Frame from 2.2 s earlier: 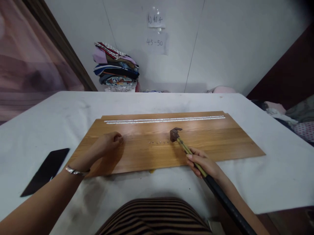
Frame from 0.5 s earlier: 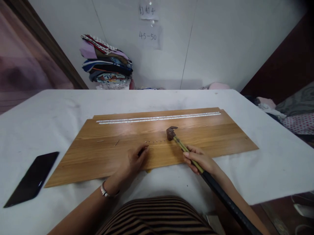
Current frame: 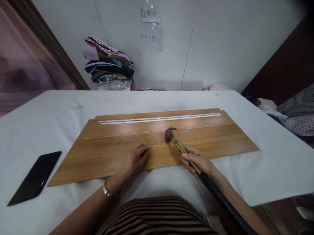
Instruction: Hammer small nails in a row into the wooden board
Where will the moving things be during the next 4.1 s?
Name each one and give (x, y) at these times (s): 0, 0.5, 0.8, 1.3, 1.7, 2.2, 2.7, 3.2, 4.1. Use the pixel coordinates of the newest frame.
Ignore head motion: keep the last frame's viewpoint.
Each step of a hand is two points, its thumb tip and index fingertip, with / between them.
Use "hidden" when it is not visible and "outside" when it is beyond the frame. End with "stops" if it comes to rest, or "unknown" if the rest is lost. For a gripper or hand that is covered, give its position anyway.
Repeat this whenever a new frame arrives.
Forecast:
left hand: (149, 151)/(151, 151) (149, 152)/(152, 152) (148, 151)/(150, 153) (148, 152)/(147, 156) (147, 150)/(146, 155) (149, 150)/(147, 153) (152, 152)/(151, 156) (149, 152)/(148, 154) (149, 153)/(149, 154)

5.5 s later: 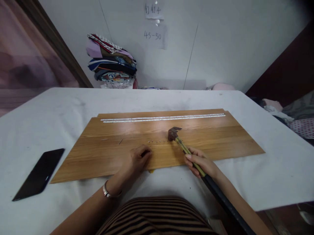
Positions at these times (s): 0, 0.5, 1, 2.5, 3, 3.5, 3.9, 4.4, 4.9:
right hand: (186, 155)/(184, 154) (185, 155)/(183, 155) (187, 155)/(189, 158) (185, 155)/(184, 156) (187, 155)/(184, 155) (186, 155)/(186, 156) (184, 156)/(181, 155) (189, 154)/(190, 157) (189, 155)/(189, 156)

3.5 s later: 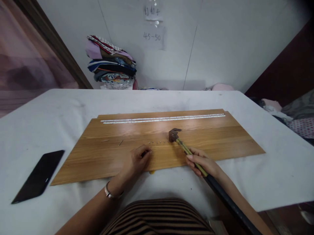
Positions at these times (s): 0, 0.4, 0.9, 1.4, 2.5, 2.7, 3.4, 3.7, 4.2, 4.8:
claw hammer with yellow and black handle: (206, 175) (202, 176) (208, 174) (208, 174) (200, 178) (200, 182) (193, 186) (189, 181) stops
right hand: (187, 156)/(187, 157) (184, 157)/(181, 156) (189, 155)/(191, 157) (189, 155)/(190, 157) (183, 159)/(178, 153) (188, 158)/(187, 153) (177, 151)/(176, 152) (177, 146)/(176, 149) stops

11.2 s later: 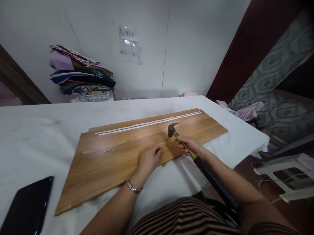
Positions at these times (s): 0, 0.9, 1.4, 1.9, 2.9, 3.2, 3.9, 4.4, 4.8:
claw hammer with yellow and black handle: (195, 158) (198, 157) (198, 158) (200, 158) (201, 155) (202, 155) (198, 144) (200, 145) (201, 143)
left hand: (160, 151)/(162, 150) (160, 151)/(162, 151) (160, 151)/(162, 151) (160, 152)/(160, 154) (160, 152)/(160, 155) (160, 152)/(160, 155) (157, 150)/(158, 150) (164, 142)/(164, 144) (175, 133)/(176, 136)
right hand: (178, 138)/(176, 141) (179, 137)/(178, 141) (180, 137)/(178, 140) (181, 138)/(180, 141) (181, 138)/(180, 142) (182, 137)/(180, 141) (185, 128)/(181, 129) (187, 132)/(184, 131) (191, 128)/(188, 127)

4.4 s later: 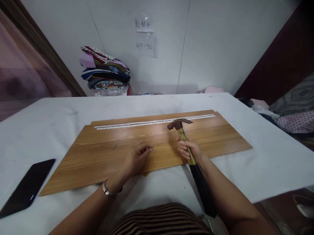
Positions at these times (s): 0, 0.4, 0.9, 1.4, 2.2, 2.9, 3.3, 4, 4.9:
claw hammer with yellow and black handle: (193, 163) (196, 161) (196, 161) (197, 162) (203, 167) (203, 169) (202, 169) (201, 170) (200, 177)
left hand: (151, 148)/(152, 150) (168, 140)/(170, 143) (169, 139)/(170, 143) (170, 141)/(171, 143) (164, 143)/(165, 142) (151, 159)/(151, 161) stops
right hand: (181, 143)/(178, 140) (187, 138)/(184, 135) (186, 139)/(184, 136) (185, 140)/(182, 138) (182, 142)/(176, 144) (180, 143)/(174, 147) (181, 143)/(174, 144) (180, 146)/(173, 144) (181, 150)/(175, 145)

